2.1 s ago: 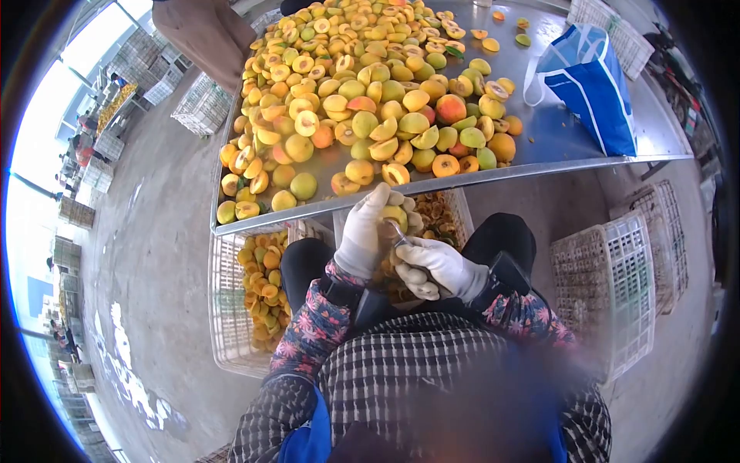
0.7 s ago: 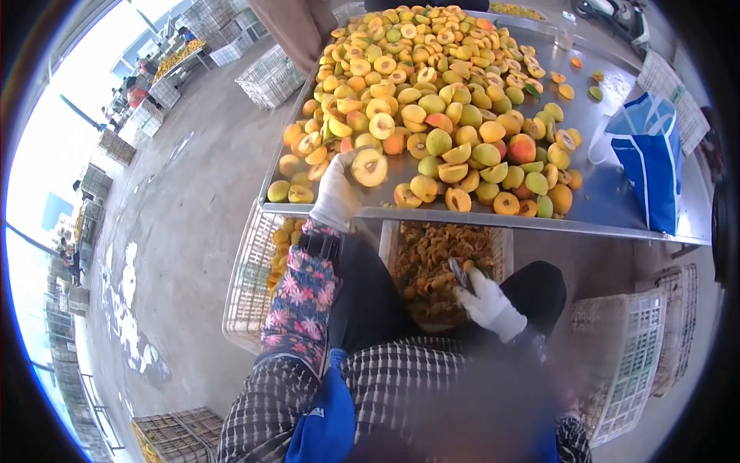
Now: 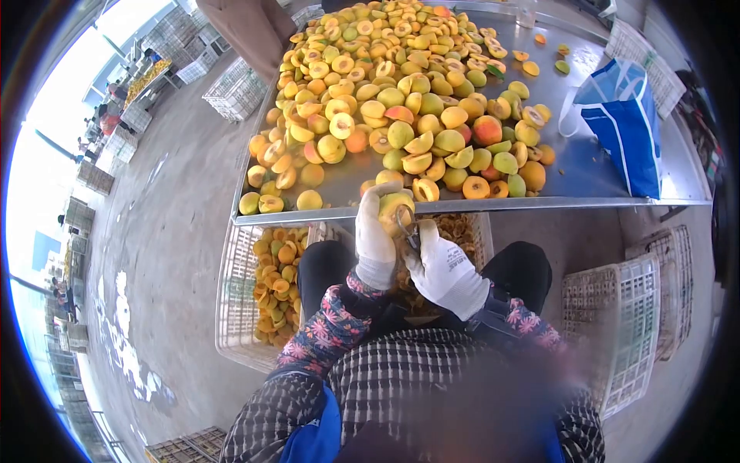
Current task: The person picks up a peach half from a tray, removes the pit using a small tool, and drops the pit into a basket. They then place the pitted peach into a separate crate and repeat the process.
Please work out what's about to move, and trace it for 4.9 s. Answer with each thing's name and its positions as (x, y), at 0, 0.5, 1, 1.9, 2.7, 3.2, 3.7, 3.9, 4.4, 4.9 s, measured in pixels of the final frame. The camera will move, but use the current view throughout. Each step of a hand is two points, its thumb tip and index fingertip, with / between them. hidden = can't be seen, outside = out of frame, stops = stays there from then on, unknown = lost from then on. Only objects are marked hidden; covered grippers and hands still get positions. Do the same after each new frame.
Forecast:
small metal pitting tool: (408, 229) (417, 235) (418, 246) (414, 246) (412, 244) (404, 241) (408, 250) (410, 249) (409, 250) (404, 250)
green-yellow peach half: (395, 212) (403, 218) (407, 223) (401, 222) (404, 225) (400, 218) (404, 223) (407, 229) stops
left hand: (371, 192)/(395, 185) (373, 194)/(399, 191) (390, 201)/(402, 206) (392, 205)/(399, 208) (393, 203)/(402, 209) (374, 188)/(393, 196) (388, 200)/(401, 208) (398, 199)/(407, 209) (393, 198)/(406, 210) (390, 195)/(402, 209)
right hand: (410, 253)/(416, 228) (416, 252)/(420, 232) (413, 262)/(419, 241) (408, 262)/(415, 246) (409, 264)/(418, 249) (403, 252)/(413, 234) (406, 267)/(411, 249) (407, 268)/(408, 250) (406, 264)/(410, 250) (401, 266)/(411, 253)

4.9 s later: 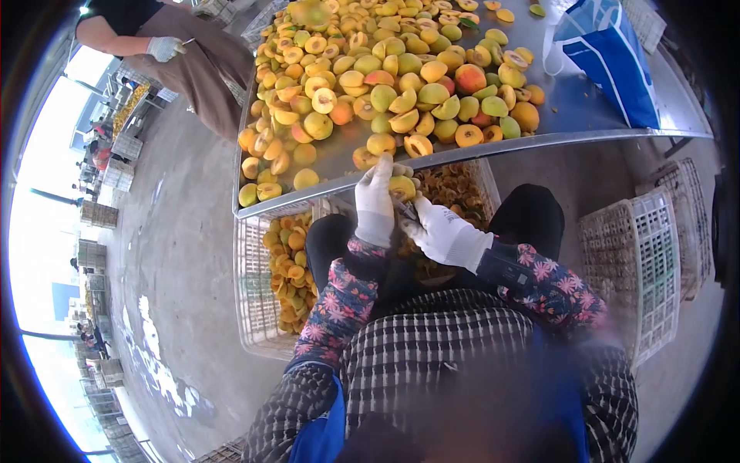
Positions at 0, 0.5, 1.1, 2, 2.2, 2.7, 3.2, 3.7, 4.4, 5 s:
small metal pitting tool: (406, 210) (409, 214) hidden hidden hidden (422, 190) (438, 217) (438, 217) outside (400, 184)
yellow peach half: (306, 179) (306, 179) (306, 179) (306, 179) (306, 179) (306, 179) (306, 179) (306, 179) (308, 157) (349, 162)
left hand: (380, 156)/(397, 169) (383, 169)/(402, 181) (391, 160)/(408, 176) (434, 189)/(439, 202) (426, 179)/(437, 195) (373, 161)/(381, 154) (294, 281)/(292, 280) (255, 237)/(255, 235) (324, 178)/(309, 162) (314, 149)/(338, 136)
right hand: (405, 225)/(415, 212) (407, 231)/(407, 223) (410, 224)/(414, 233) (427, 244)/(426, 246) (432, 239)/(432, 242) (429, 215)/(427, 212) (440, 228)/(444, 233) (436, 234)/(446, 237) (429, 14)/(428, 24) (409, 209)/(405, 191)

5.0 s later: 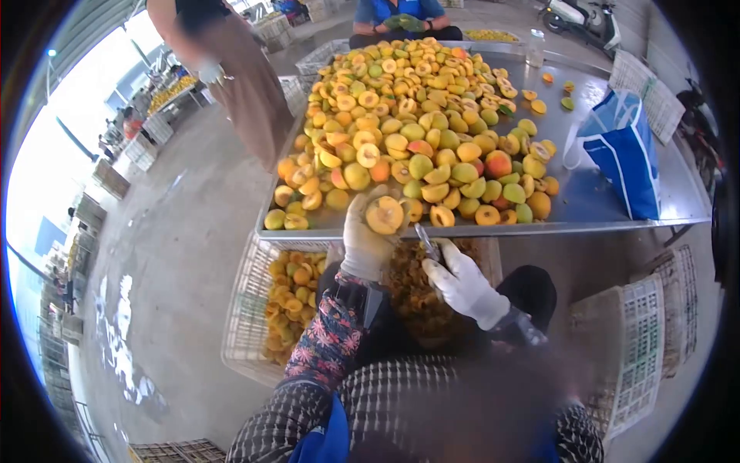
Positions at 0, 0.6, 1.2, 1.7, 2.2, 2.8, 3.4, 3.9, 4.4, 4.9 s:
small metal pitting tool: (427, 242) (436, 245) (452, 255) (431, 237) (425, 247) (426, 244) hidden hidden hidden (442, 289)
yellow peach half: (384, 214) (396, 232) (323, 223) stops
orange-red peach half: hidden hidden (396, 216) (400, 216) (418, 227) (419, 227) (425, 225) (402, 233) (380, 240) (358, 247)
left hand: (357, 195)/(380, 189) (381, 211)/(379, 197) (405, 219)/(385, 208) (384, 196)/(398, 188) (392, 213)/(418, 209) (390, 216)/(417, 207) (413, 219)/(428, 217) (416, 218)/(432, 229) (429, 226)/(442, 244) (359, 227)/(367, 233)
right hand: (430, 265)/(428, 250) (440, 264)/(447, 254) (450, 270)/(455, 268) (432, 261)/(434, 243) (422, 262)/(431, 246) (420, 260)/(429, 245) (423, 271)/(432, 239) (429, 277)/(431, 269) (433, 284)/(427, 294) (446, 298)/(443, 302)

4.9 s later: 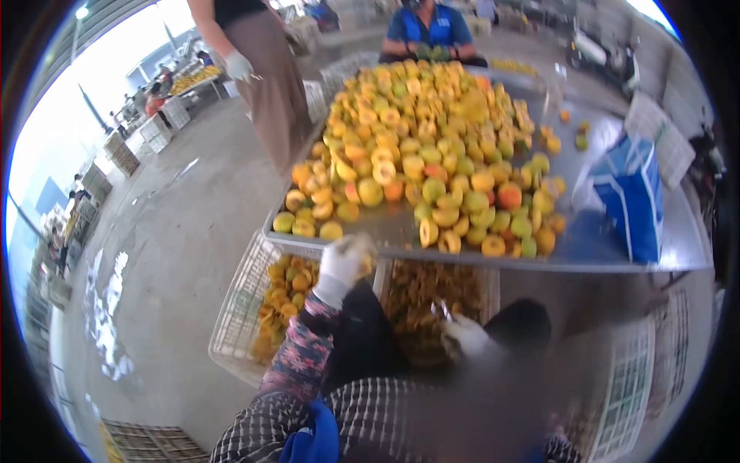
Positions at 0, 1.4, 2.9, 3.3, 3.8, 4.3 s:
left hand: (369, 242)/(375, 248) (415, 280)/(420, 288) (417, 287)/(427, 291) stops
right hand: (445, 321)/(441, 325) (424, 309)/(427, 295) (426, 308)/(424, 303) (427, 308)/(424, 305) (427, 309)/(424, 305) (430, 312)/(434, 301)

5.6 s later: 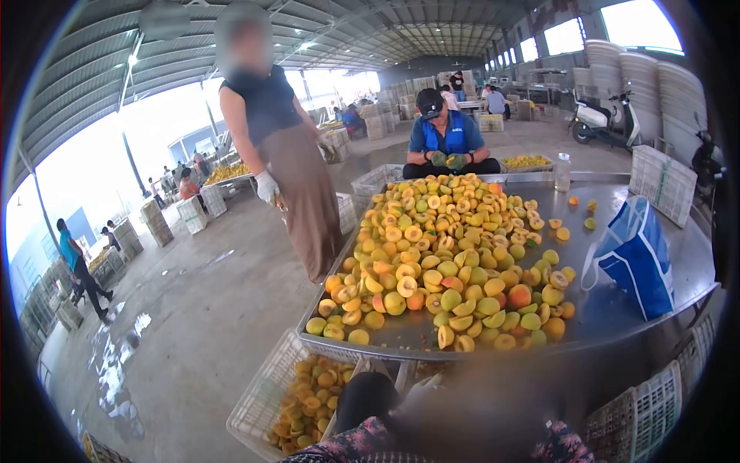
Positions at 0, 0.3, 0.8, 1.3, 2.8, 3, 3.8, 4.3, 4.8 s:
small metal pitting tool: hidden hidden (458, 396) hidden (445, 374) (449, 375) (446, 397) (444, 388) (449, 394)
golden peach half: (445, 337) (445, 337) (445, 337) (445, 335) (435, 367) (439, 365) (439, 383) (439, 378) (448, 380)
left hand: (437, 377)/(444, 382) (438, 386)/(441, 384) (333, 336)/(328, 333) (445, 340)/(445, 319) (424, 339)/(442, 350) (427, 344)/(442, 346) (429, 346)/(448, 373) (425, 345)/(443, 366) (441, 347)/(452, 367)
right hand: (449, 406)/(454, 406) (450, 414)/(454, 418) (457, 408)/(459, 411) (456, 409)/(457, 413) (453, 390)/(458, 374) (448, 390)/(455, 380) (444, 404)/(447, 392) (441, 398)/(439, 405) (443, 402)/(442, 407)

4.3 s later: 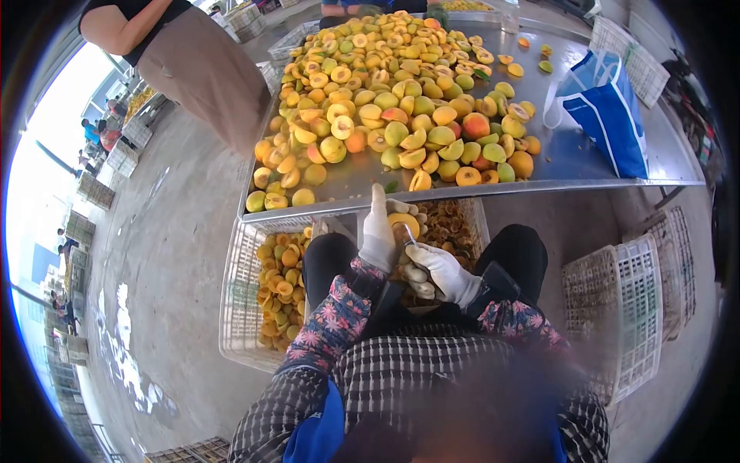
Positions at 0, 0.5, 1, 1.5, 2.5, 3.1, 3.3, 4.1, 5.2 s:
small metal pitting tool: (410, 237) (419, 245) (432, 260) (430, 257) (408, 225) (413, 244) (414, 245) (412, 238) (429, 255)
yellow-orange peach half: (420, 182) (420, 182) (420, 182) (418, 177) (398, 207) (402, 227) (403, 227) (403, 227) hidden
left hand: (376, 187)/(403, 211) (395, 188)/(414, 210) (319, 189)/(309, 190) (429, 183)/(412, 171) (369, 190)/(395, 187) (377, 196)/(410, 211) (374, 196)/(410, 209) (379, 187)/(404, 213) (416, 151)/(404, 147)
right hand: (410, 251)/(410, 260) (414, 255)/(414, 261) (436, 271)/(439, 257) (435, 268)/(438, 255) (416, 242)/(421, 223) (417, 256)/(419, 238) (416, 256)/(417, 236) (416, 247)/(408, 263) (434, 268)/(435, 247)

